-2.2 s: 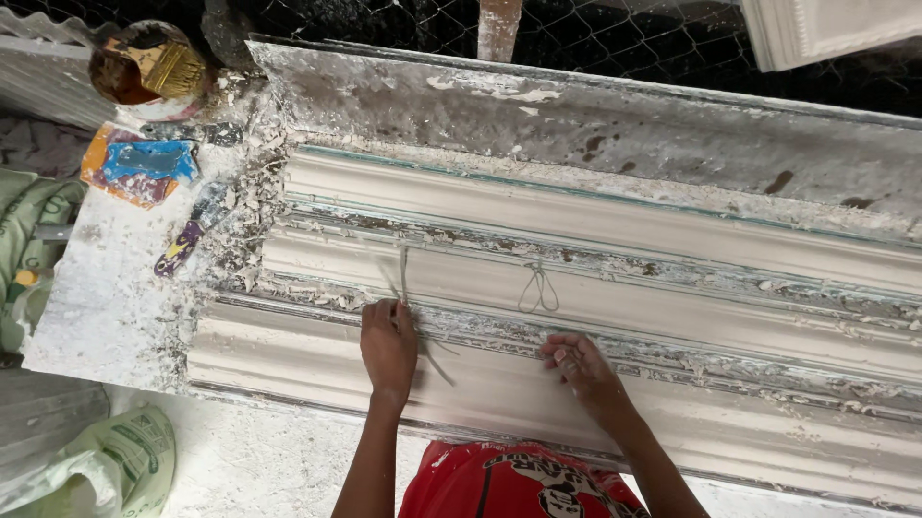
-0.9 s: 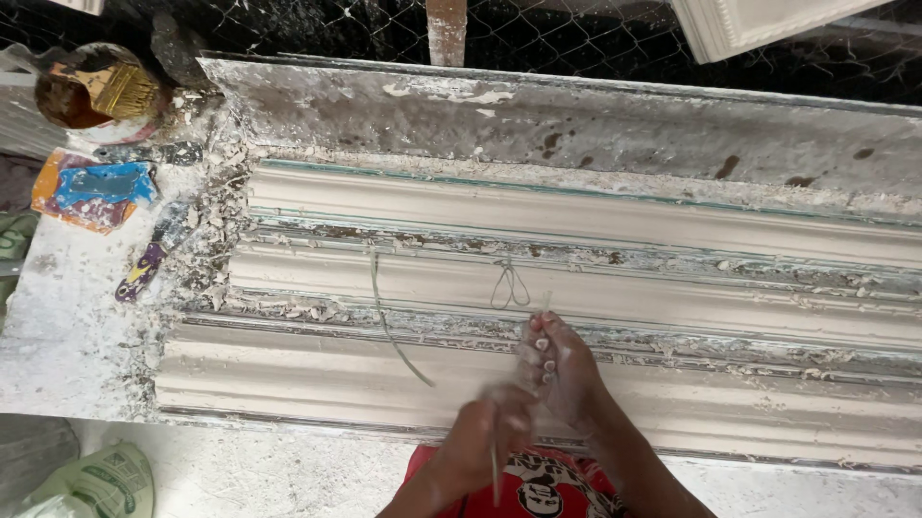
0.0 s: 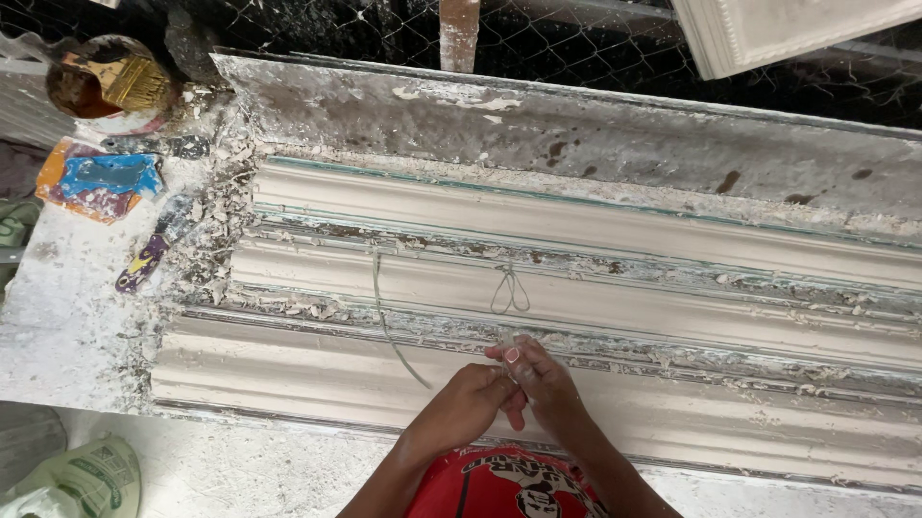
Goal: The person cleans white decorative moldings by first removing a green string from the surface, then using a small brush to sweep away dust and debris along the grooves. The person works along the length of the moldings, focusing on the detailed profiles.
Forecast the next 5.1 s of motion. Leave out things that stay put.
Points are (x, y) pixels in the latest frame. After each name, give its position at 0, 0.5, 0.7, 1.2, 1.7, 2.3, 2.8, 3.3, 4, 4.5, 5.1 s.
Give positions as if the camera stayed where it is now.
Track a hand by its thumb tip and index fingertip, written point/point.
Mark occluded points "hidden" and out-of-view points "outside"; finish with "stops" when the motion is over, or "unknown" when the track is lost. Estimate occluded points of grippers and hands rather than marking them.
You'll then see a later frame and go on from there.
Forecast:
green string: (510, 374) (491, 344) (507, 368) (514, 344) (478, 332) (470, 338) (533, 371) (505, 361) (522, 354) (513, 356) (512, 348)
left hand: (510, 376)/(517, 409) (495, 362)/(493, 341) (488, 386)/(505, 374) (480, 343)/(490, 341) (472, 337)/(473, 334) (469, 376)/(465, 359) (524, 411)/(520, 408) (499, 355)/(504, 361) (508, 363)/(516, 351) (507, 364)/(517, 361) (506, 351)/(514, 351)
right hand: (512, 351)/(489, 360) (525, 350)/(511, 366) (513, 372)/(511, 383) (523, 348)/(510, 329) (488, 313)/(473, 312) (480, 328)/(472, 326) (530, 383)/(520, 383) (506, 354)/(516, 349) (526, 351)/(536, 346) (516, 350)/(516, 341) (517, 348)/(516, 347)

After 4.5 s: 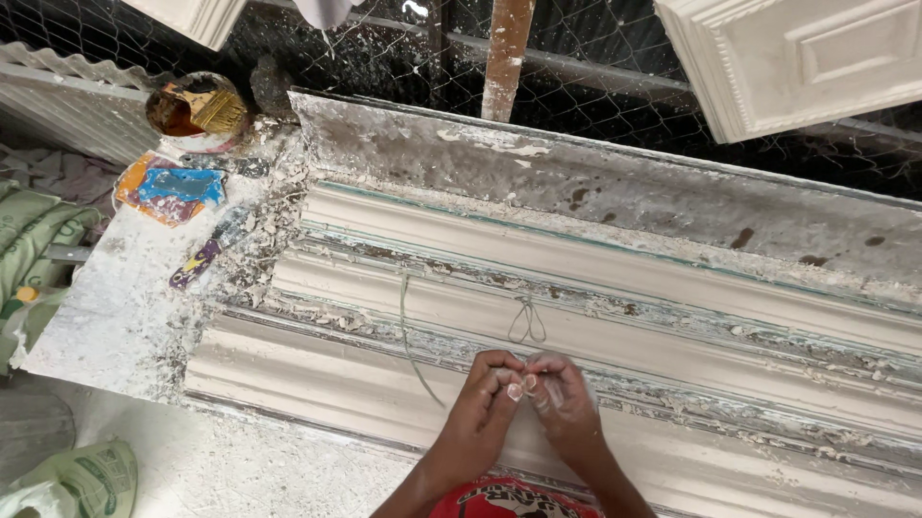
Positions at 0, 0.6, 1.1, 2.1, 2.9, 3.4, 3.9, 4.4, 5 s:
green string: (524, 386) (523, 379) (534, 379) (539, 401) (540, 392) (533, 384) (525, 394) (537, 383) (523, 369)
left hand: (518, 390)/(528, 388) (518, 379)/(525, 381) (531, 386)/(535, 380) (519, 390)/(513, 415) (529, 411)/(546, 414) (495, 386)/(517, 391) (513, 398)/(506, 396) (504, 387)/(519, 395) (497, 358)/(494, 369)
right hand: (528, 381)/(528, 372) (528, 380)/(527, 379) (543, 381)/(540, 375) (577, 396)/(577, 414) (563, 372)/(562, 374) (558, 369)/(561, 372) (548, 378)/(552, 379) (557, 376)/(559, 378) (529, 394)/(529, 396)

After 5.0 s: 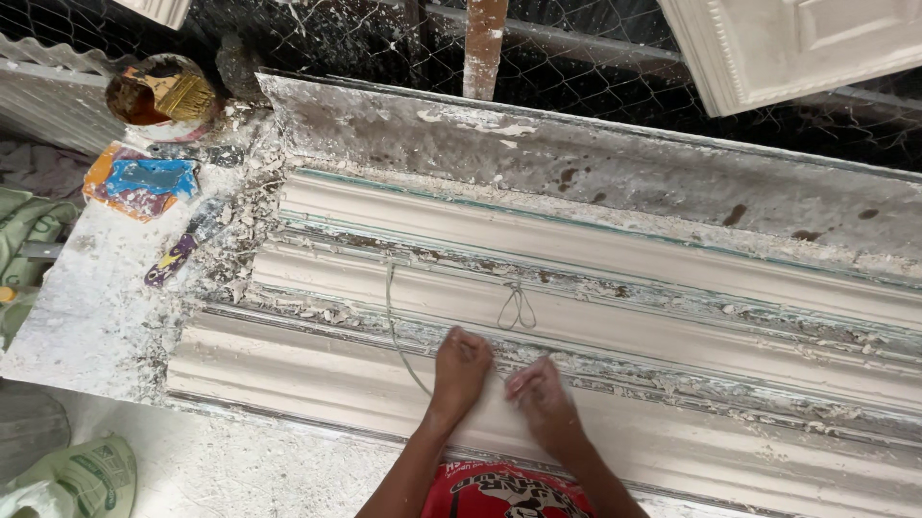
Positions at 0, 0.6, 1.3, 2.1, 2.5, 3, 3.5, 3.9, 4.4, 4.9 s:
green string: (513, 357) (514, 311) (498, 304) stops
green string: (392, 332) (392, 332) (410, 331) (574, 348) (613, 378) (645, 412) (640, 421) (683, 391) (676, 395) (681, 447)
left hand: (489, 343)/(487, 355) (499, 328)/(504, 330) (425, 343)/(423, 333) (519, 382)/(538, 394) (573, 392)/(581, 398) (613, 407)/(608, 416) (586, 415)/(597, 413) (611, 390)/(613, 393) (621, 418)/(616, 415) (646, 472)/(649, 471)
right hand: (522, 378)/(522, 380) (579, 336)/(577, 321) (544, 362)/(532, 356) (567, 356)/(555, 364) (603, 371)/(572, 364) (613, 383)/(592, 379) (601, 419)/(588, 421) (614, 405)/(593, 381) (616, 390)/(600, 378) (621, 452)/(612, 449)

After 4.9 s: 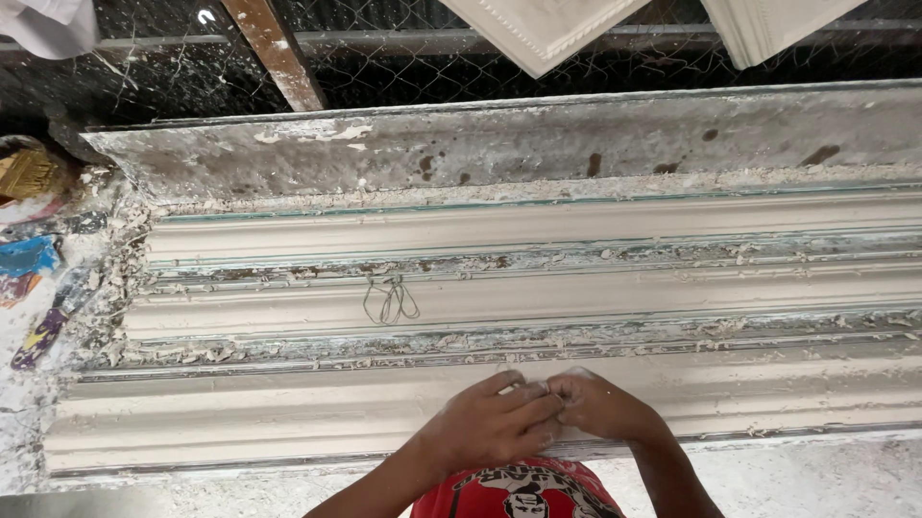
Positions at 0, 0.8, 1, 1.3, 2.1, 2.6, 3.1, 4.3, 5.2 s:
green string: (550, 391) (532, 380) (529, 376) (542, 380) (524, 371) (533, 372) (544, 368) (528, 372) (499, 372)
left hand: (545, 425)/(546, 424) (527, 372)/(531, 380) (527, 362)/(534, 371) (533, 374)/(533, 376) (515, 373)/(522, 377) (527, 369)/(526, 380) (539, 374)/(542, 370) (519, 392)/(517, 406) (481, 348)/(494, 341)
right hand: (551, 415)/(542, 415) (532, 375)/(541, 372) (536, 376)/(540, 370) (543, 384)/(556, 378) (530, 375)/(528, 364) (536, 373)/(533, 368) (552, 369)/(548, 366) (558, 371)/(552, 384) (532, 391)/(541, 396)

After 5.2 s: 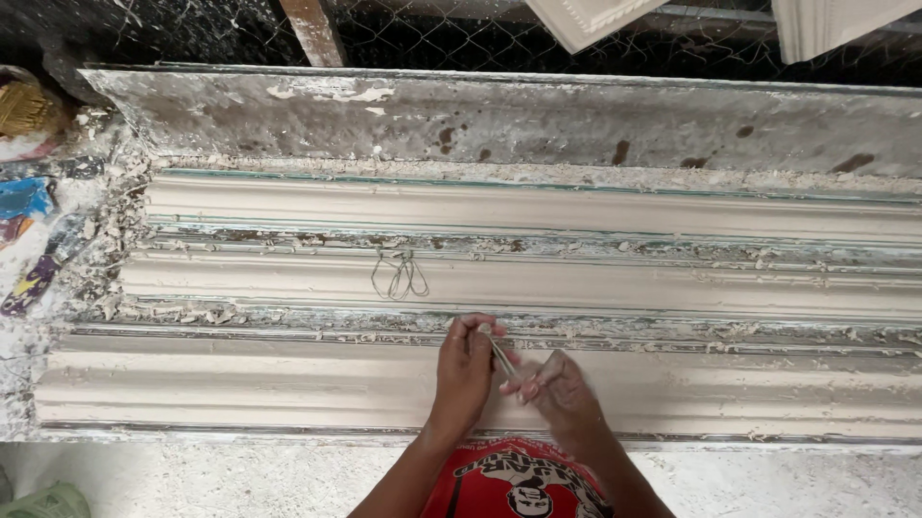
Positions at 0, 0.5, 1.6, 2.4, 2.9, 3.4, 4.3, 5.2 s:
green string: (386, 276) (386, 276) (386, 276) (386, 276) (386, 276) (386, 276) (414, 264) hidden
green string: (503, 357) (544, 368) (521, 365) (422, 332) (392, 293) (398, 286) (417, 273) hidden
left hand: (487, 332)/(501, 326) (533, 403)/(535, 403) (501, 380)/(489, 383) (429, 336)/(434, 341) (399, 301)/(388, 299) (406, 310)/(397, 301) (431, 297)/(419, 294) (504, 371)/(495, 372)
right hand: (535, 379)/(543, 384) (563, 348)/(568, 355) (534, 353)/(542, 350) (530, 352)/(522, 344) (536, 354)/(525, 348) (531, 356)/(523, 351) (534, 359)/(526, 354) (503, 388)/(494, 340)

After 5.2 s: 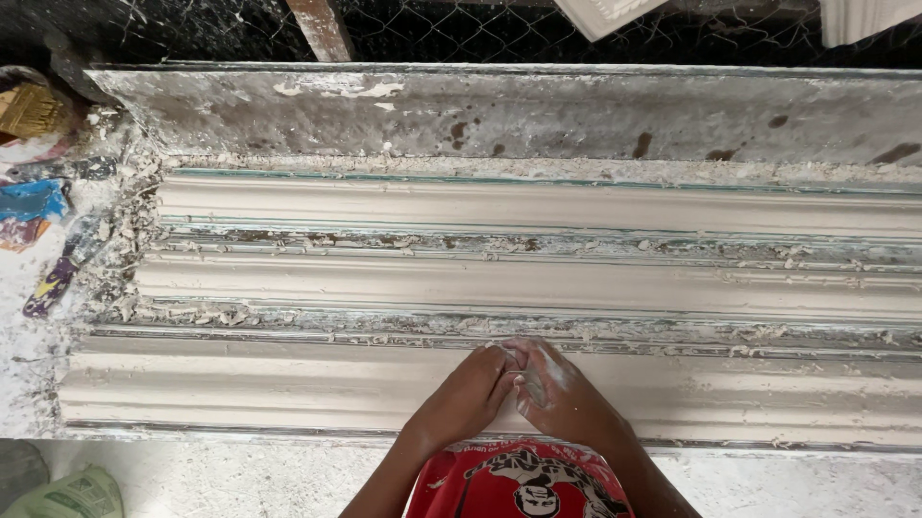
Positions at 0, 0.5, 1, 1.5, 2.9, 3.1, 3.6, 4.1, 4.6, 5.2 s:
green string: hidden hidden (524, 386) (532, 378) (513, 377) (596, 308) outside outside hidden hidden
green string: hidden hidden (524, 386) (531, 378) (511, 376) (588, 309) outside outside hidden hidden
knotted green string loop: hidden hidden (524, 386) (532, 378) (512, 377) (596, 307) outside outside hidden hidden
left hand: (518, 374)/(509, 374) (514, 361)/(512, 363) (509, 351)/(514, 343) (519, 348)/(519, 334) (494, 344)/(495, 340) (490, 341)/(494, 330) (525, 233)/(516, 218) (552, 222)/(543, 215) (510, 314)/(503, 294) (287, 297)/(276, 288)
right hand: (517, 390)/(508, 341) (524, 375)/(528, 375) (535, 387)/(514, 388) (554, 372)/(545, 408) (527, 393)/(525, 403) (534, 372)/(529, 382) outside outside outside (472, 331)/(466, 331)

